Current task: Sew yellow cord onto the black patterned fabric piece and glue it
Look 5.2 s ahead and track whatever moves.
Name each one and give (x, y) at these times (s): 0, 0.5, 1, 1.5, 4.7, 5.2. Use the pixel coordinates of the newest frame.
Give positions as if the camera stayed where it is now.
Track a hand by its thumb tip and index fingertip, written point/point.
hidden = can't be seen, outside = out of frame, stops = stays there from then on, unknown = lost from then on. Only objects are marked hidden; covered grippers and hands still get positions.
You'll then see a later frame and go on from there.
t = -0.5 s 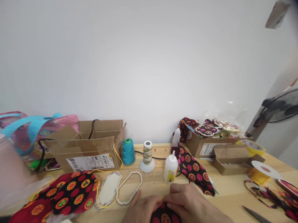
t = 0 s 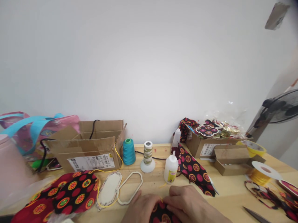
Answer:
right hand: (169, 206)/(171, 212) (166, 209)/(170, 212) (169, 209)/(170, 211) (168, 208)/(169, 213) (169, 195)/(176, 204) (170, 192)/(174, 202)

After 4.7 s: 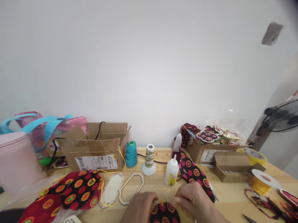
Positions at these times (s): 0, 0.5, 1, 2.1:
right hand: (170, 197)/(177, 207) (171, 195)/(175, 206) (169, 203)/(167, 212) (168, 204)/(166, 205)

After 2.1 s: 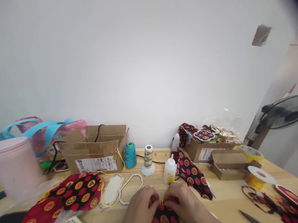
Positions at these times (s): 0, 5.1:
right hand: (166, 202)/(165, 204) (168, 208)/(161, 212)

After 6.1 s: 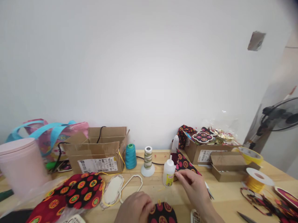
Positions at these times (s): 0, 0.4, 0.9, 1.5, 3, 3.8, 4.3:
short yellow cord piece: (161, 189) (159, 188) (156, 193) (159, 197) (161, 199) (162, 198) (161, 195)
left hand: (149, 201)/(151, 210) (156, 186)/(158, 185) (152, 190)/(153, 196) (158, 196)/(158, 204) (164, 200)/(162, 209) (163, 199)/(163, 207) (162, 197)/(161, 197)
right hand: (177, 172)/(177, 179) (176, 173)/(182, 188) (167, 187)/(167, 192) (160, 197)/(158, 202) (160, 204)/(160, 200) (162, 200)/(161, 201) (162, 194)/(162, 197)

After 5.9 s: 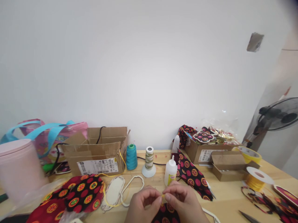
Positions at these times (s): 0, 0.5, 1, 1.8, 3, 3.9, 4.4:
white glue bottle with yellow label: (170, 172) (170, 172) (177, 170) (174, 181) (189, 183) (189, 185) (190, 186)
short yellow cord piece: (163, 196) (157, 187) (154, 185) (159, 187) (164, 208) stops
left hand: (163, 195)/(164, 201) (158, 188)/(158, 193) (155, 186)/(154, 188) (159, 188)/(159, 191) (166, 206)/(160, 212) stops
right hand: (165, 194)/(163, 195) (176, 176)/(179, 163) (173, 177)/(174, 161) (175, 192)/(179, 171) (177, 195)/(181, 182) (176, 199)/(181, 188) (176, 199)/(181, 183)

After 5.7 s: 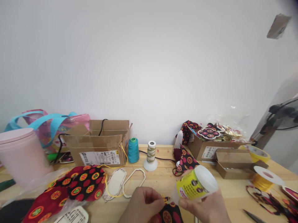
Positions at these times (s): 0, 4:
white glue bottle with yellow label: (195, 185) (186, 177)
right hand: (179, 199)/(185, 177) (189, 163)/(183, 178)

